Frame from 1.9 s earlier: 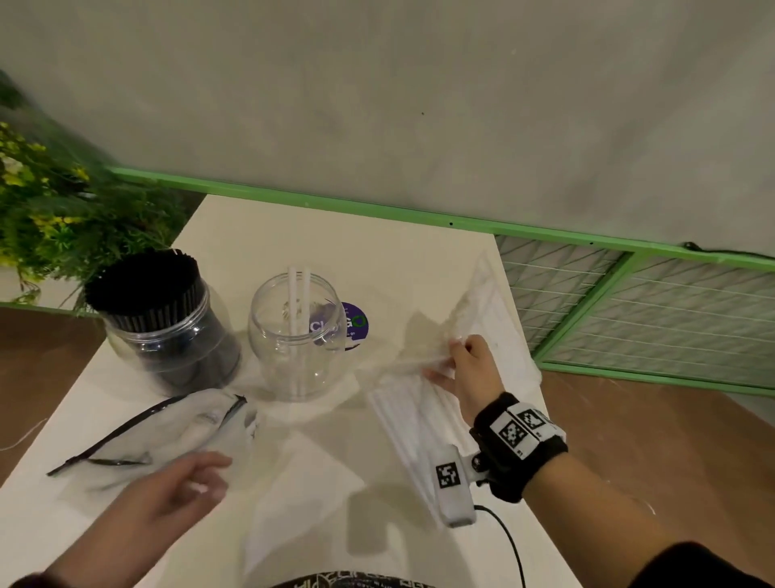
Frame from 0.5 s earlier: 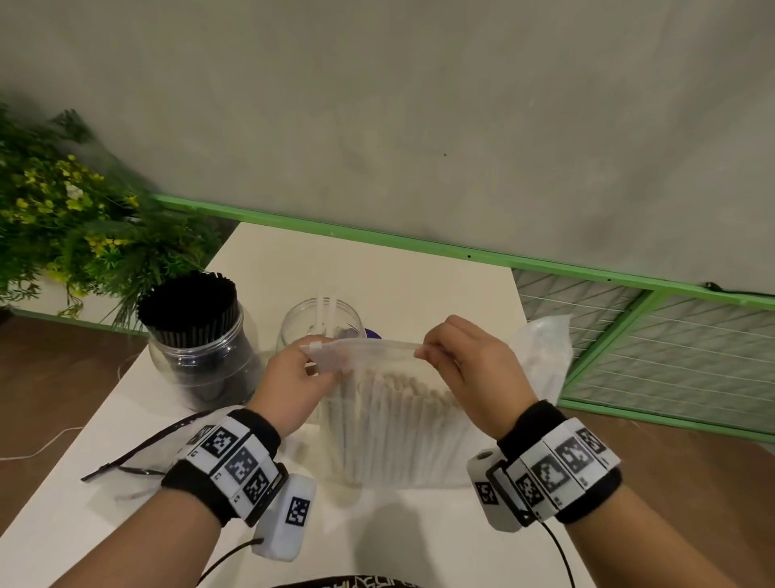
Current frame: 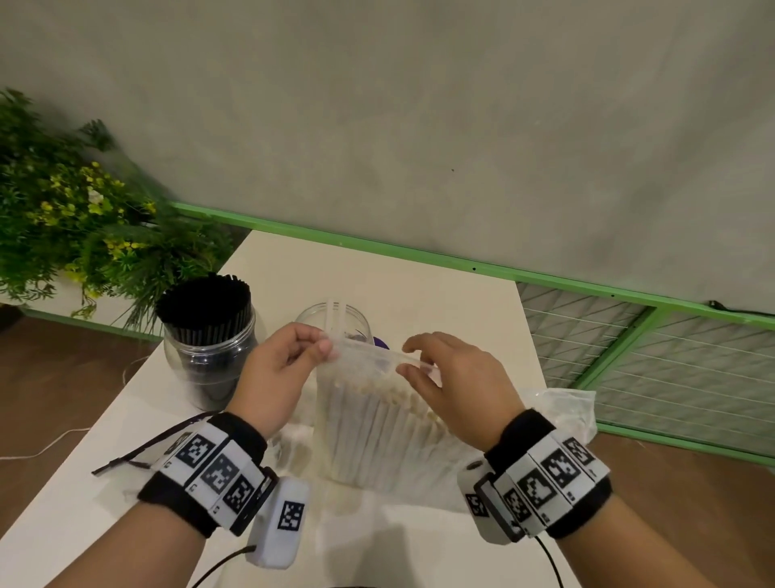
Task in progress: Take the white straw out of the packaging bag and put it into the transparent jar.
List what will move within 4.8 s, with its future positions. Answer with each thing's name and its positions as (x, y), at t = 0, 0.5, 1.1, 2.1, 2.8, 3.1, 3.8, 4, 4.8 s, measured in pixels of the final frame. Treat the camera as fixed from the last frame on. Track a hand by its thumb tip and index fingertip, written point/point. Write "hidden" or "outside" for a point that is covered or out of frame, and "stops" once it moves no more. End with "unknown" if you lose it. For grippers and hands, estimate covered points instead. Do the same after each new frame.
clear plastic packaging bag: (397, 422) (369, 430) (392, 419) (423, 424) (439, 433) (432, 429) (439, 353) (437, 368) (427, 412)
large bundle of white straws: (385, 434) (353, 439) (387, 436) (421, 442) (437, 446) (433, 440) (453, 342) (446, 366) (428, 422)
left hand: (327, 342)/(328, 340) (316, 344)/(319, 346) (319, 334)/(322, 338) (370, 350)/(373, 356) (453, 407)/(449, 329) (413, 408)/(406, 389) (394, 371)/(368, 386) (382, 368)/(370, 365) (384, 411)/(385, 402)
right hand: (402, 365)/(403, 352) (327, 343)/(324, 345) (414, 343)/(413, 351) (557, 368)/(545, 366) (570, 382)/(554, 377) (567, 390)/(572, 369) (561, 363)/(541, 347) (560, 376)/(532, 366) (536, 394)/(529, 386)

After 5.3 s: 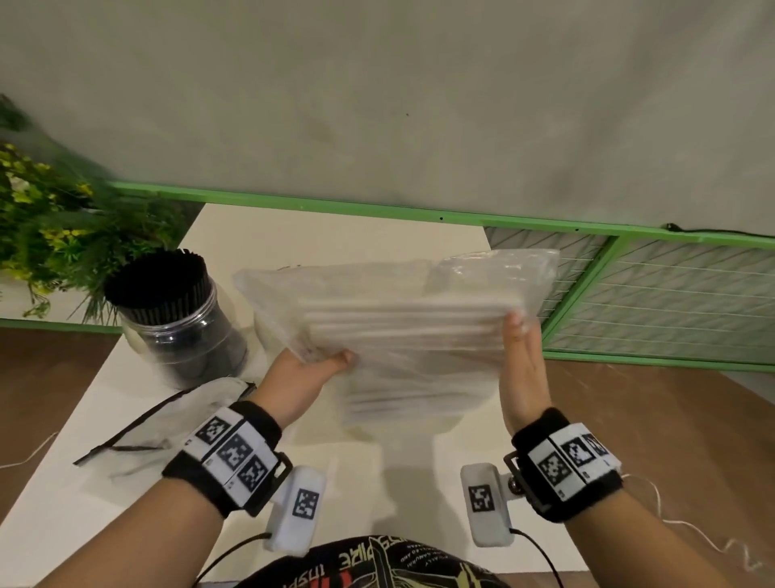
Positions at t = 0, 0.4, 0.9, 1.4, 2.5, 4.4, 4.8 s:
clear plastic packaging bag: (406, 333) (399, 353) (411, 339) (417, 321) (387, 375) (167, 391) (152, 380)
large bundle of white straws: (412, 352) (405, 377) (399, 394) (407, 374) (389, 414) (156, 374) (138, 364)
left hand: (351, 355)/(354, 341) (350, 348)/(355, 346) (320, 315)/(340, 310) (314, 307)/(321, 306) (399, 311)/(388, 332) (122, 405)/(130, 375) (120, 393)/(119, 360)
right hand: (512, 316)/(496, 309) (500, 310)/(480, 309) (524, 295)/(498, 292) (543, 286)/(523, 279) (383, 387)/(392, 322) (182, 387)/(188, 374) (172, 381)/(168, 377)

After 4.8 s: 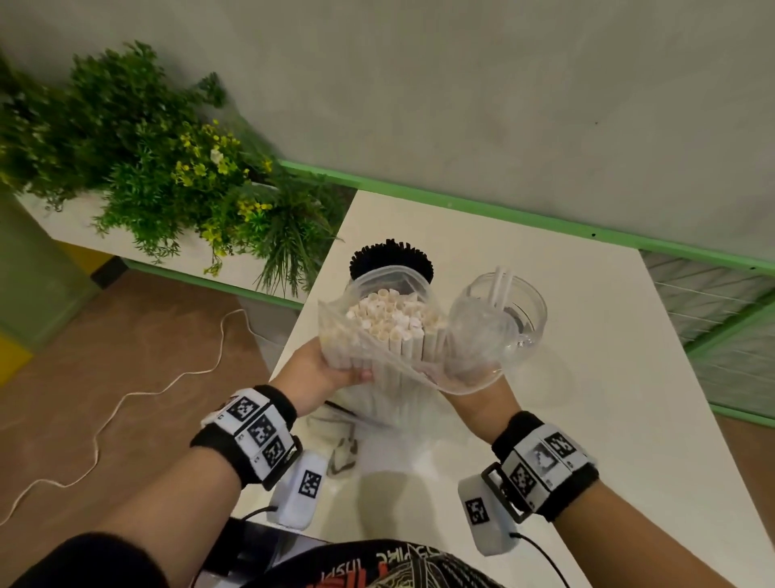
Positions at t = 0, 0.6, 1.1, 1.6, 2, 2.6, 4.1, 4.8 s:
clear plastic packaging bag: (406, 370) (397, 367) (421, 373) (429, 395) (423, 405) (403, 400) (387, 400) (388, 409)
large bundle of white straws: (394, 352) (383, 355) (401, 366) (413, 379) (407, 374) (411, 369) (391, 358) (391, 361)
left hand: (374, 375)/(368, 343) (337, 348)/(329, 339) (428, 358)/(429, 293) (424, 361)/(424, 294) (433, 372)/(419, 296) (425, 302)/(413, 319) (355, 313)/(355, 329) (366, 319)/(374, 334)
right hand: (425, 374)/(431, 371) (420, 365)/(421, 358) (428, 378)/(434, 345) (456, 366)/(456, 370) (420, 391)/(456, 311) (396, 394)/(437, 334) (395, 385)/(422, 333) (394, 391)/(420, 338)

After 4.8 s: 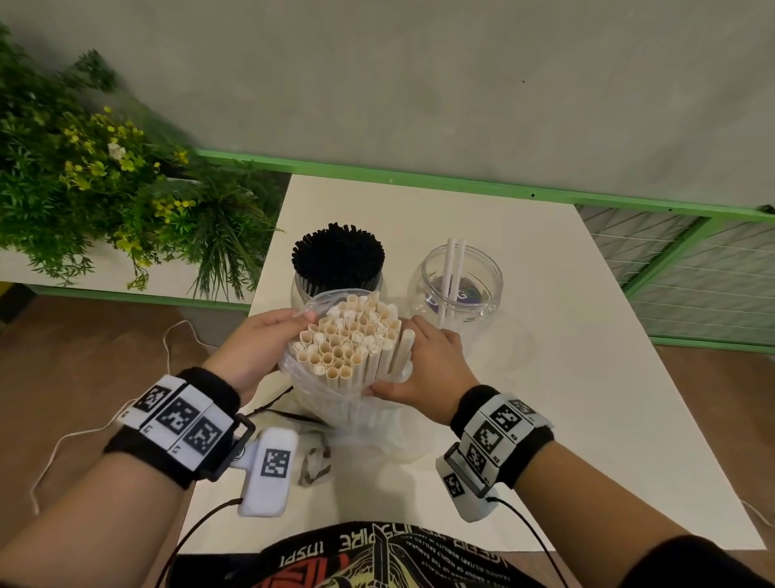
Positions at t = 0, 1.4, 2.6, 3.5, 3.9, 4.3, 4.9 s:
clear plastic packaging bag: (357, 406) (351, 435) (352, 430) (355, 442) (375, 433) (380, 434) (380, 426)
large bundle of white straws: (352, 354) (349, 358) (357, 363) (359, 380) stops
left hand: (319, 314)/(329, 329) (323, 422)/(298, 379) (388, 339)/(386, 335) (387, 341)/(386, 334) (390, 346)/(388, 337) (387, 344)/(385, 336) (392, 344)/(391, 339)
right hand: (361, 385)/(381, 324) (359, 394)/(378, 344) (389, 415)/(401, 369) (382, 441)/(404, 380) (385, 456)/(400, 379) (412, 412)/(412, 389) (419, 410)/(431, 406)

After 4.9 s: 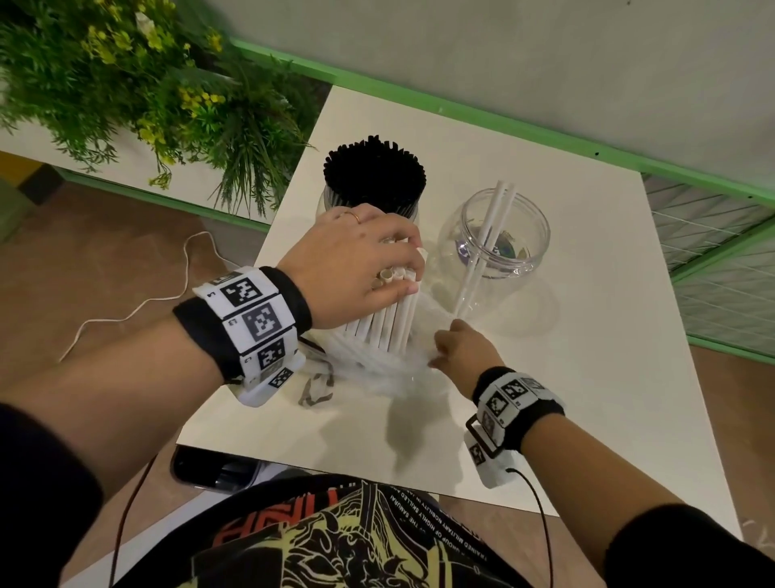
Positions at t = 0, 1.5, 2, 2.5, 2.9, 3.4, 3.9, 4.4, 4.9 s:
clear plastic packaging bag: (387, 366) (408, 363) (400, 366) (382, 369) stops
large bundle of white straws: (383, 315) (387, 310) (388, 308) (387, 312) (382, 306) (376, 291) (377, 291) (371, 294) (369, 296)
handful of white straws: hidden hidden hidden hidden hidden (417, 284) (424, 298) (425, 299) (445, 290)
left hand: (420, 284)/(418, 278) (419, 285)/(419, 278) (416, 283)/(416, 275) (416, 285)/(416, 278) (413, 283)/(424, 239) (404, 259)/(396, 227) (402, 264)/(401, 246) (398, 261)/(394, 251) (398, 260)/(396, 254)
right hand: (428, 359)/(441, 356) (471, 368)/(454, 330) (415, 355)/(434, 313) (409, 356)/(430, 313) (380, 308)/(396, 256) (390, 272)/(399, 236) (400, 272)/(411, 267) (420, 270)/(430, 218) (456, 241)/(472, 188)

